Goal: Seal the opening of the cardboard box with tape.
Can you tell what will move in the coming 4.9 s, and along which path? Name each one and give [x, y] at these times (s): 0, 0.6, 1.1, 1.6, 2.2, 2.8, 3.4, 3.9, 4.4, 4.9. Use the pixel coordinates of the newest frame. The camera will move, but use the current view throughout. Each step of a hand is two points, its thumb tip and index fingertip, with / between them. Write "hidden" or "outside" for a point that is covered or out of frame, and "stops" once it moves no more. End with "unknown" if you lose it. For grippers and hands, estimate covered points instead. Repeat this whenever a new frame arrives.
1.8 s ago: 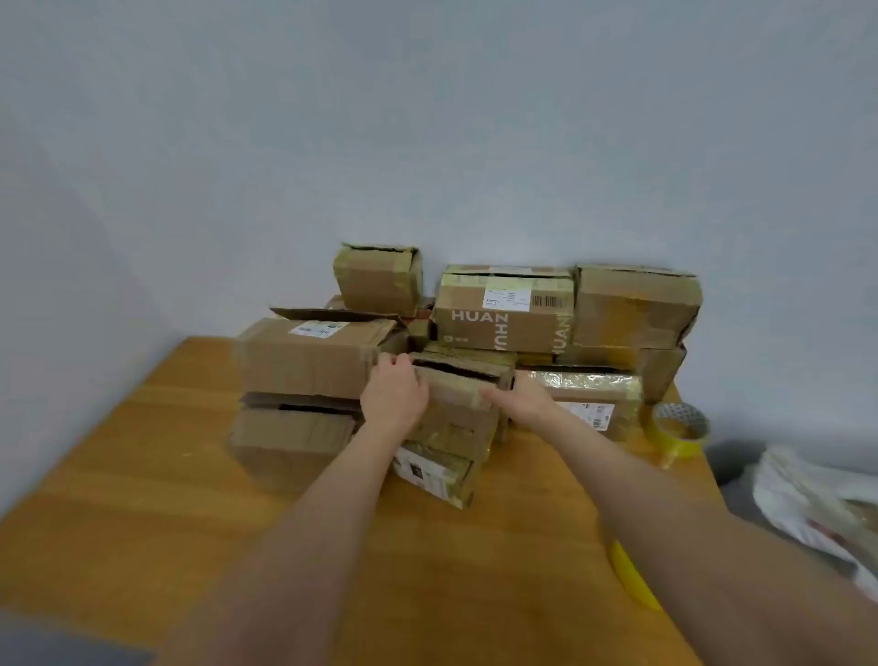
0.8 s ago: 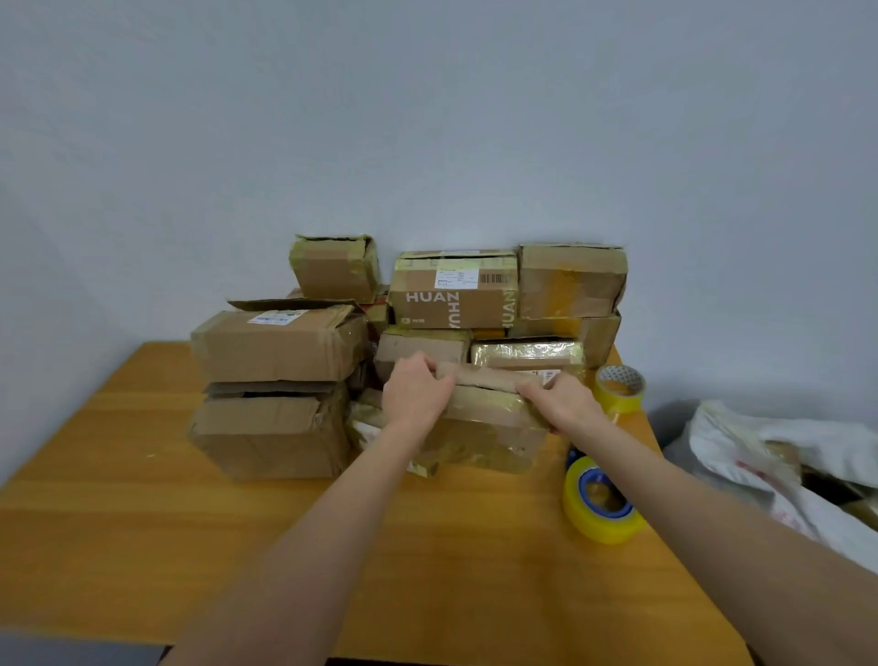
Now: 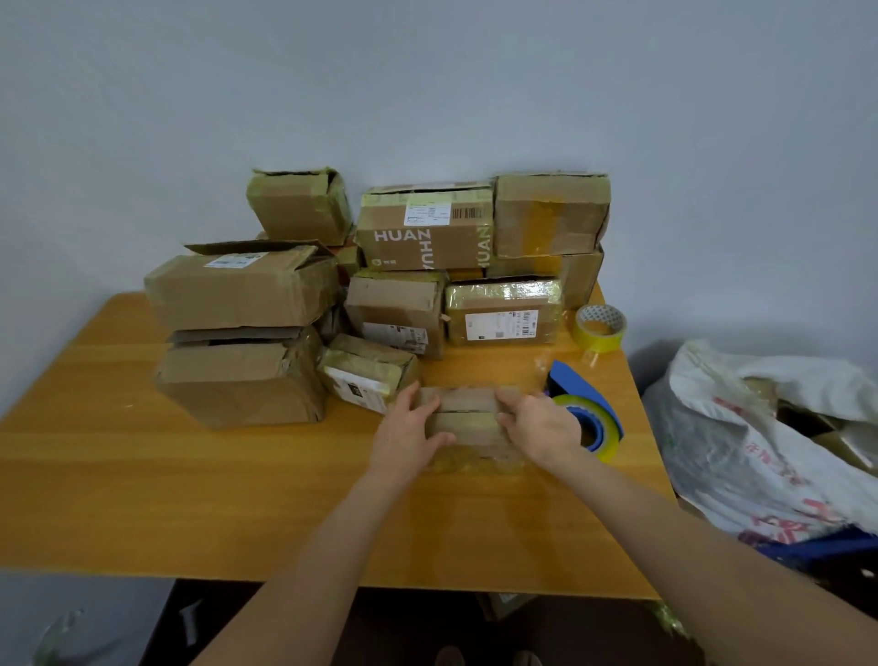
small plain cardboard box: [471, 428] [469, 430] [470, 428] [472, 431] [486, 439] stops
blue tape dispenser with yellow tape roll: [586, 415] [572, 420] [558, 420] [531, 342] [459, 380] [484, 370] [504, 378] [484, 378] [510, 381] [503, 379]
left hand: [453, 431]/[434, 389] [450, 430]/[434, 390] [450, 430]/[436, 388] [441, 426]/[438, 391] [397, 390]/[406, 388] [442, 418]/[437, 391] [433, 384]/[438, 390] [424, 379]/[428, 388] [405, 399]/[408, 418] [418, 419]/[407, 401]
right hand: [498, 406]/[495, 391] [587, 424]/[605, 426] [547, 410]/[569, 415] [546, 357]/[545, 320] [488, 402]/[482, 356] [502, 393]/[495, 348] [505, 400]/[499, 351] [496, 397]/[484, 350] [513, 396]/[502, 350] [499, 393]/[492, 346]

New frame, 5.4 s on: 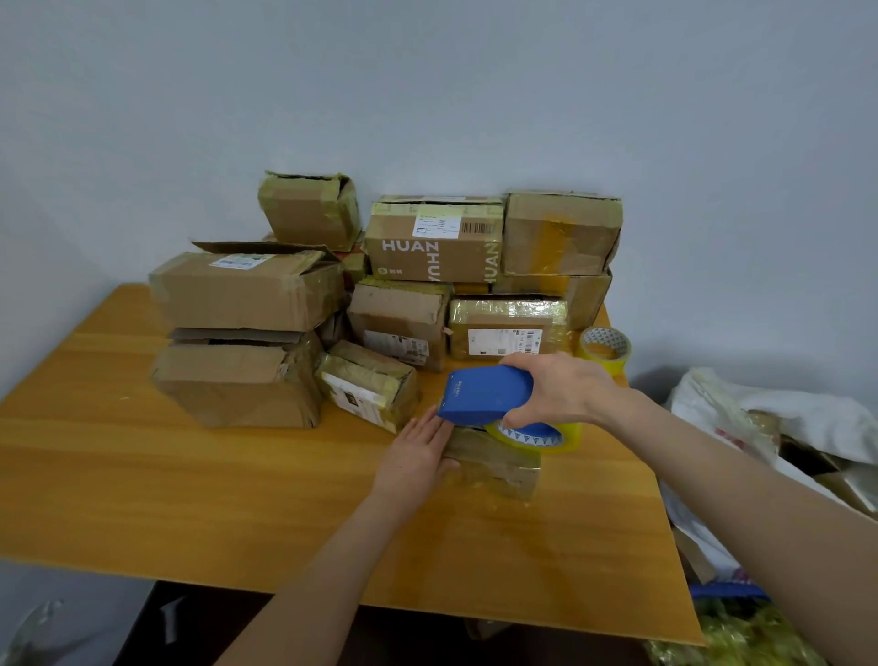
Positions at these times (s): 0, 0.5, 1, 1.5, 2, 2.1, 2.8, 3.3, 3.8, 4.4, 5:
small plain cardboard box: [490, 457] [489, 446] [479, 442] [480, 441] [472, 439] [472, 439] [471, 435] [473, 434] [474, 436] [470, 435] [487, 424]
blue tape dispenser with yellow tape roll: [506, 405] [576, 421] [565, 426] [599, 443] [589, 455] [593, 456] [587, 461] [598, 470] [598, 475] [582, 412] [574, 409]
left hand: [458, 454]/[452, 404] [461, 454]/[453, 400] [460, 446]/[473, 401] [459, 447]/[475, 401] [499, 461]/[509, 407] [497, 460]/[510, 408] [495, 459]/[512, 408] [494, 457]/[514, 408] [493, 458]/[513, 412] [532, 448]/[502, 400] [515, 474]/[492, 406]
right hand: [497, 417]/[496, 366] [568, 438]/[562, 393] [559, 444]/[552, 394] [603, 459]/[586, 413] [593, 485]/[581, 429] [602, 484]/[588, 428] [586, 481]/[573, 441] [583, 488]/[579, 447] [583, 483]/[576, 446] [562, 413]/[583, 388] [552, 411]/[580, 391]

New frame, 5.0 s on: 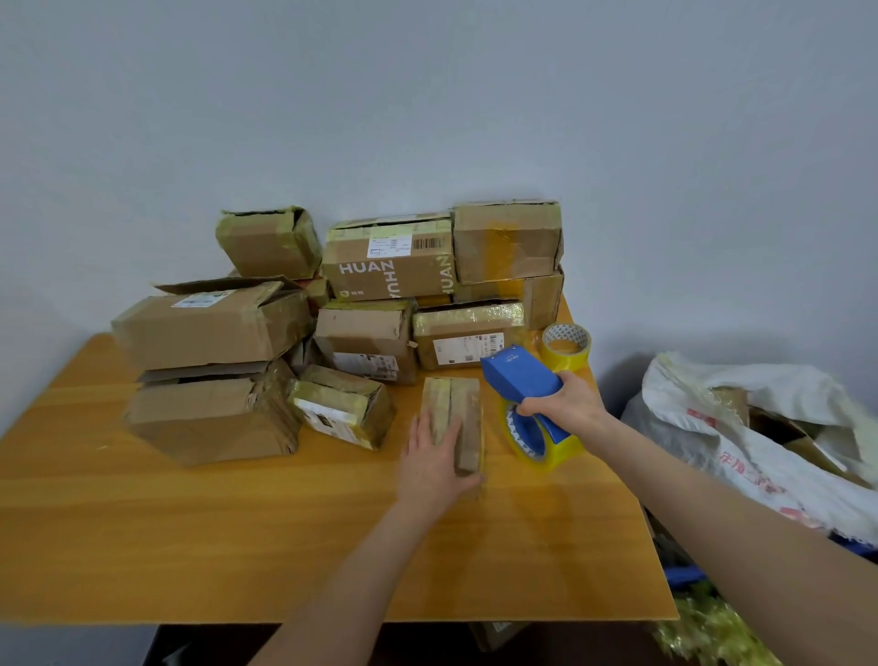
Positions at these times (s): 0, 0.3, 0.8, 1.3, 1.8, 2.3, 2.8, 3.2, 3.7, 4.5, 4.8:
blue tape dispenser with yellow tape roll: [534, 404] [541, 400] [524, 395] [504, 413] [502, 415] [527, 425] [551, 440] [539, 446] [524, 455] [519, 458] [531, 456]
left hand: [484, 474]/[458, 411] [467, 460]/[456, 403] [430, 373]/[441, 386] [442, 391]/[451, 400] [439, 408]/[441, 410] [383, 428]/[388, 435] [403, 446]/[407, 456] [404, 447]/[407, 456] [403, 447]/[402, 460] [423, 477]/[448, 421] [424, 476]/[449, 420]
right hand: [512, 409]/[538, 387] [528, 406]/[545, 385] [536, 410]/[522, 374] [521, 437]/[501, 392] [505, 439]/[496, 386] [530, 443]/[512, 392] [556, 460]/[538, 408] [543, 469]/[527, 423] [528, 476]/[517, 434] [518, 482]/[514, 433] [538, 483]/[523, 430]

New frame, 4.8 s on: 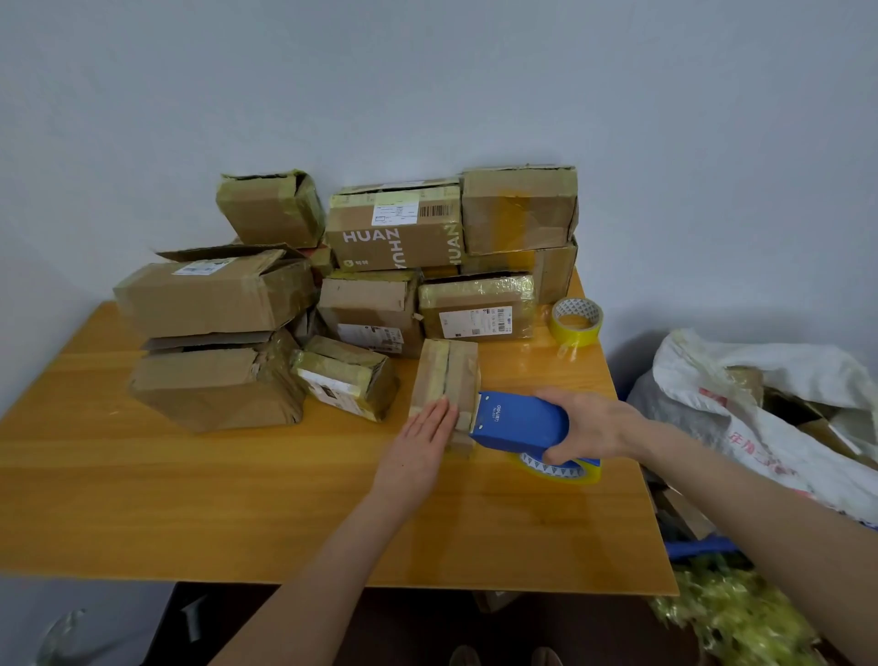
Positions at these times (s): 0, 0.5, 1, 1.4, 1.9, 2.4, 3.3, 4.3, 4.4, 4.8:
blue tape dispenser with yellow tape roll: [535, 433] [543, 441] [532, 437] [535, 415] [523, 434] stops
left hand: [426, 449]/[452, 394] [425, 444]/[452, 391] [428, 443]/[452, 391] [430, 443]/[452, 391] [445, 441]/[449, 392] [426, 415]/[408, 391] [442, 436]/[418, 385] [424, 397]/[406, 377] [434, 391]/[411, 366] [409, 417]/[435, 384]
right hand: [541, 459]/[528, 406] [544, 462]/[534, 421] [525, 455]/[530, 425] [515, 407]/[532, 394] [531, 407]/[547, 432] [446, 420]/[469, 388] [449, 435]/[462, 398] [461, 435]/[458, 401] [463, 431]/[462, 396] [486, 391]/[491, 359]

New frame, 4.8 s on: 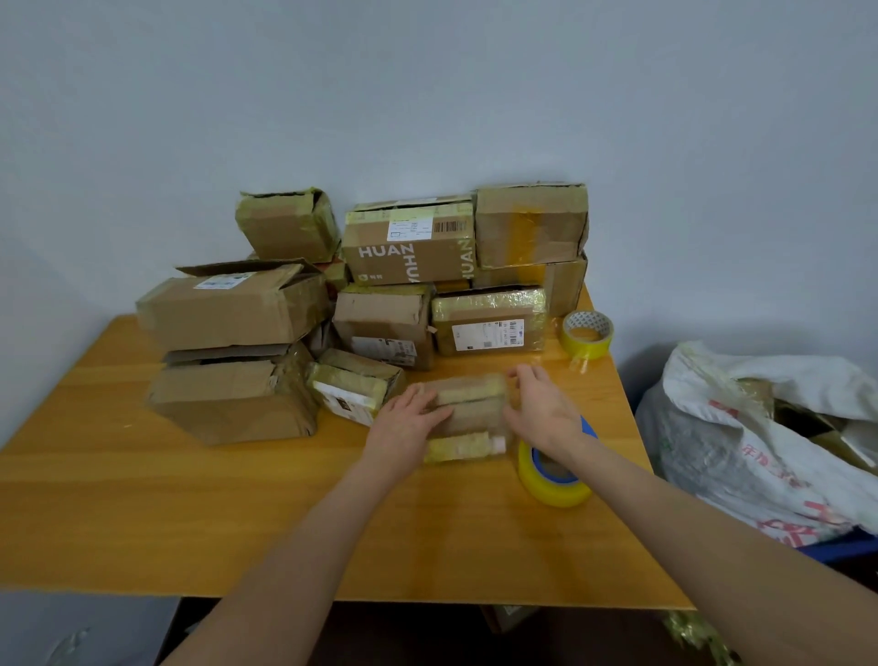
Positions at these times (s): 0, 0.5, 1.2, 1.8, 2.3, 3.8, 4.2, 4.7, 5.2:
blue tape dispenser with yellow tape roll: [557, 467] [557, 467] [545, 444] [560, 399] [521, 399] [559, 444] [556, 449] [551, 457] [591, 463]
left hand: [426, 429]/[452, 397] [472, 425]/[437, 390] [467, 454]/[464, 397] [468, 455]/[466, 396] [462, 376]/[471, 398] [412, 435]/[411, 450] [405, 432]/[396, 413] [468, 466]/[478, 416] [463, 471]/[480, 414]
right hand: [503, 403]/[507, 371] [481, 422]/[493, 409] [565, 454]/[585, 448] [564, 405]/[570, 388] [553, 412]/[534, 372] [568, 467]/[551, 418] [566, 475]/[552, 430] [552, 480]/[544, 432] [594, 487]/[571, 433]

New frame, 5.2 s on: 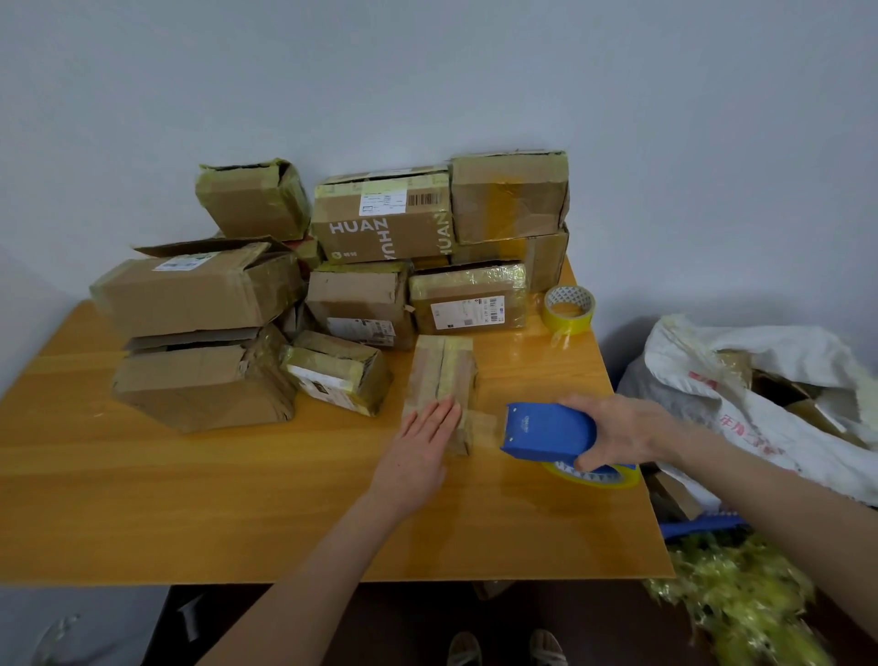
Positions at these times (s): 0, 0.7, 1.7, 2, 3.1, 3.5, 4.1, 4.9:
small plain cardboard box: [439, 390] [438, 388] [442, 383] [440, 393] [439, 386] [439, 391] [430, 404] [236, 460]
blue tape dispenser with yellow tape roll: [567, 442] [546, 434] [539, 418] [539, 418] [539, 418] [539, 418] [535, 426] [480, 409]
left hand: [441, 453]/[457, 395] [440, 451]/[457, 396] [420, 408]/[410, 392] [413, 412]/[407, 399] [428, 438]/[406, 377] [436, 419]/[409, 377] [460, 411]/[420, 364] [250, 474]/[212, 435]
right hand: [571, 464]/[549, 411] [528, 444]/[534, 419] [448, 414]/[471, 385] [461, 407]/[473, 381] [455, 434]/[459, 391] [455, 418]/[462, 394] [548, 427]/[560, 401] [503, 405]/[504, 380]

